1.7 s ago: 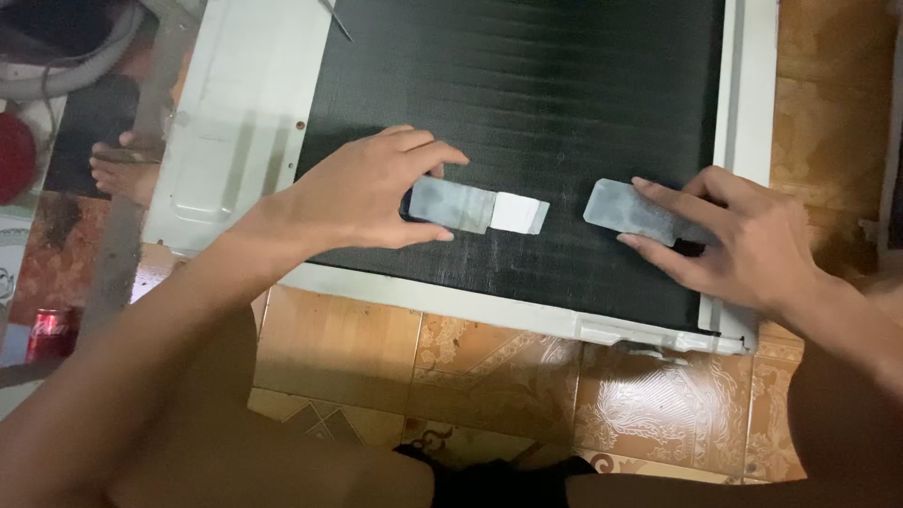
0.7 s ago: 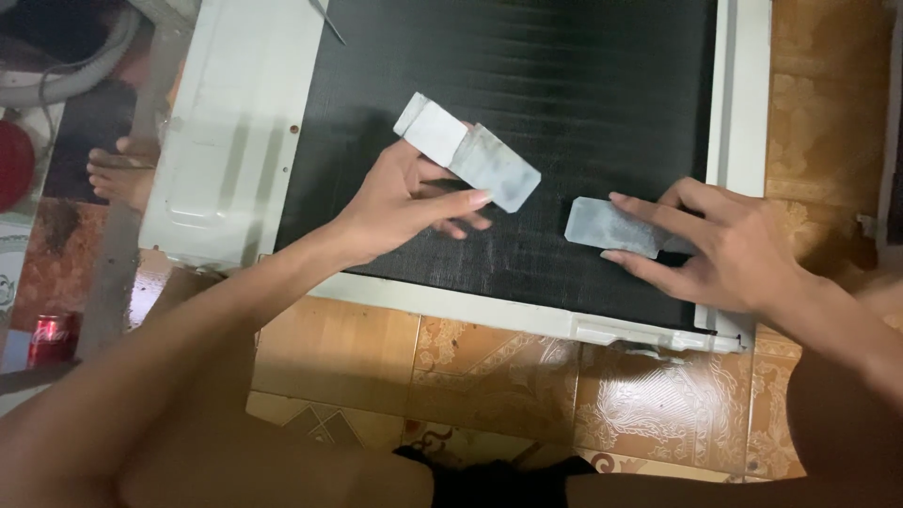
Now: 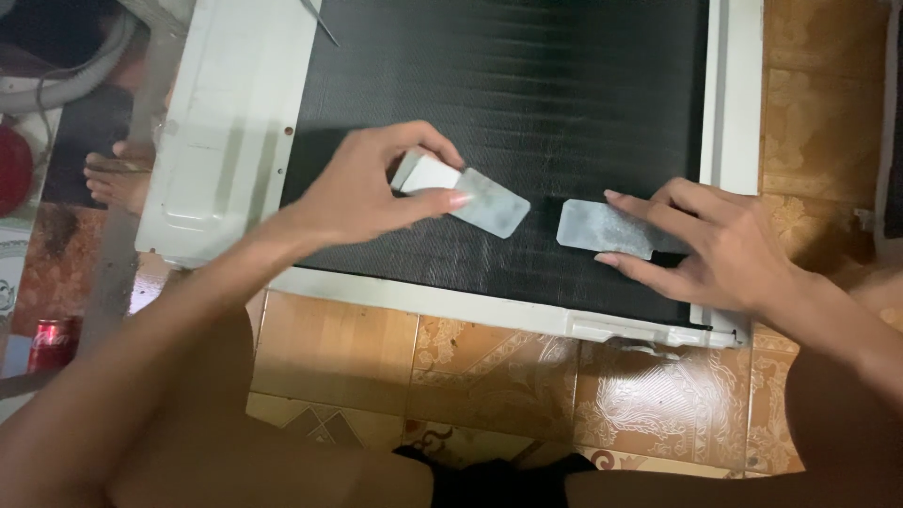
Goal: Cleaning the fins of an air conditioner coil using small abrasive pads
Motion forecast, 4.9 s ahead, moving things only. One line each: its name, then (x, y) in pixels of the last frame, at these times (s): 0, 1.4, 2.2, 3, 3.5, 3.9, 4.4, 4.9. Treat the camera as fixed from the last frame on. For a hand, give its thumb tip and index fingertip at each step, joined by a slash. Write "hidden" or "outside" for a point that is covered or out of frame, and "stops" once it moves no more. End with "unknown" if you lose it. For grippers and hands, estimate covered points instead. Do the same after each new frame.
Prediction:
gray metal plate with white tab: (480, 199) (477, 224) (471, 213) (449, 188) (448, 212) (449, 218) (507, 243) (520, 231)
gray metal plate: (605, 230) (591, 236) (612, 208) (592, 236) (592, 245) (596, 246) (595, 245) (599, 239)
left hand: (454, 202)/(458, 168) (468, 240)/(488, 193) (463, 217)/(497, 191) (446, 208)/(473, 164) (440, 228)/(466, 188) (439, 236)/(464, 193) (499, 261)/(523, 217) (512, 248)/(534, 203)
right hand: (614, 254)/(614, 197) (600, 261)/(587, 207) (619, 228)/(606, 181) (600, 259)/(583, 206) (601, 269)/(577, 217) (602, 271)/(580, 217) (603, 270)/(589, 216) (597, 261)/(591, 209)

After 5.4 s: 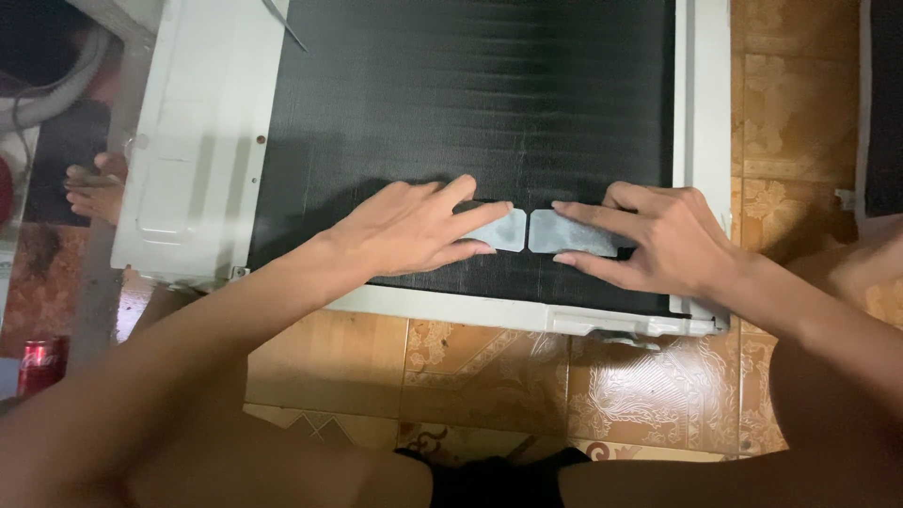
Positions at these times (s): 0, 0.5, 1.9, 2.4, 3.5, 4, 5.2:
gray metal plate with white tab: (494, 227) (492, 228) (495, 229) (491, 226) (504, 253) (509, 255) (515, 259)
gray metal plate: (573, 233) (571, 233) (571, 234) (569, 236) (585, 242) (594, 236) (591, 236)
left hand: (482, 244)/(501, 205) (484, 244)/(504, 204) (487, 240)/(504, 201) (484, 236)/(501, 196) (498, 267)/(515, 225) (503, 271)/(519, 226) (510, 270)/(504, 236)
right hand: (567, 253)/(565, 214) (566, 255)/(562, 215) (565, 256)/(559, 207) (564, 257)/(557, 206) (585, 259)/(573, 215) stops

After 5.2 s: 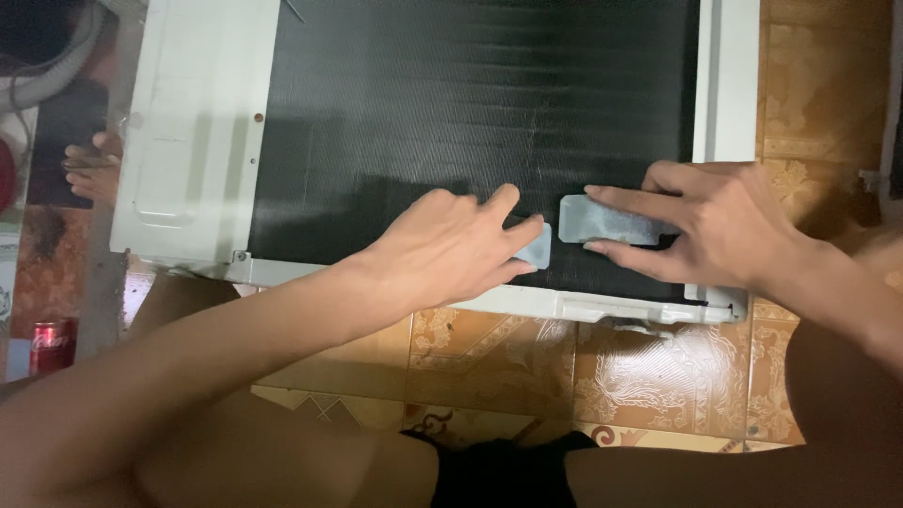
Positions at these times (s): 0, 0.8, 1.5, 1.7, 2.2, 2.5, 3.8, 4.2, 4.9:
gray metal plate: (608, 220) (608, 221) (609, 219) (610, 220) (608, 220) (610, 216) (607, 231) (597, 248) (596, 256)
right hand: (605, 245)/(596, 189) (606, 242)/(597, 189) (606, 242)/(598, 186) (607, 244)/(599, 188) (605, 240)/(597, 187) (608, 240)/(597, 184) (604, 249)/(594, 199) (593, 271)/(582, 218) (592, 281)/(579, 225)

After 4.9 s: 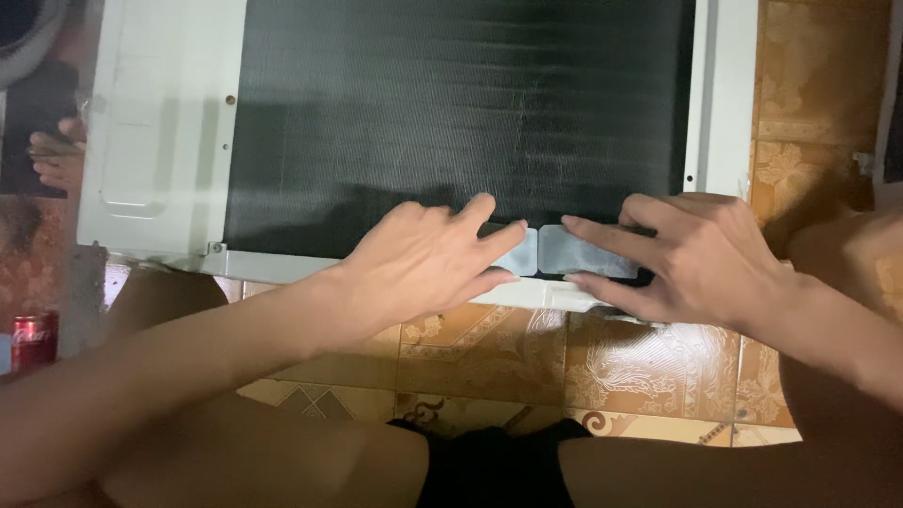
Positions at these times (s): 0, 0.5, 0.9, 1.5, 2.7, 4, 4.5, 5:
gray metal plate with white tab: (511, 251) (511, 251) (510, 252) (507, 251) (505, 240) stops
left hand: (507, 268)/(506, 220) (509, 269)/(504, 222) (503, 267)/(503, 223) (503, 268)/(501, 224) (503, 255)/(508, 210) (504, 251)/(512, 204) stops

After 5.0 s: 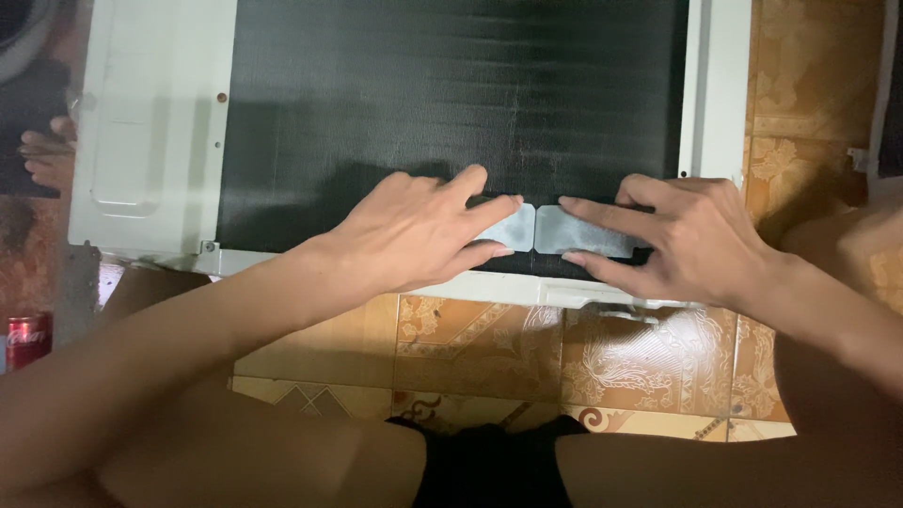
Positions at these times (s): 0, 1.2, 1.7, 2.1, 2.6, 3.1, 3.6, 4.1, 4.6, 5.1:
left hand: (499, 241)/(506, 196) (501, 242)/(511, 197) (498, 244)/(512, 195) (497, 246)/(511, 197) (494, 248)/(509, 200) (496, 246)/(509, 198) (497, 245)/(510, 196) (499, 242)/(509, 197) (500, 241)/(500, 201) (506, 241)/(492, 211)

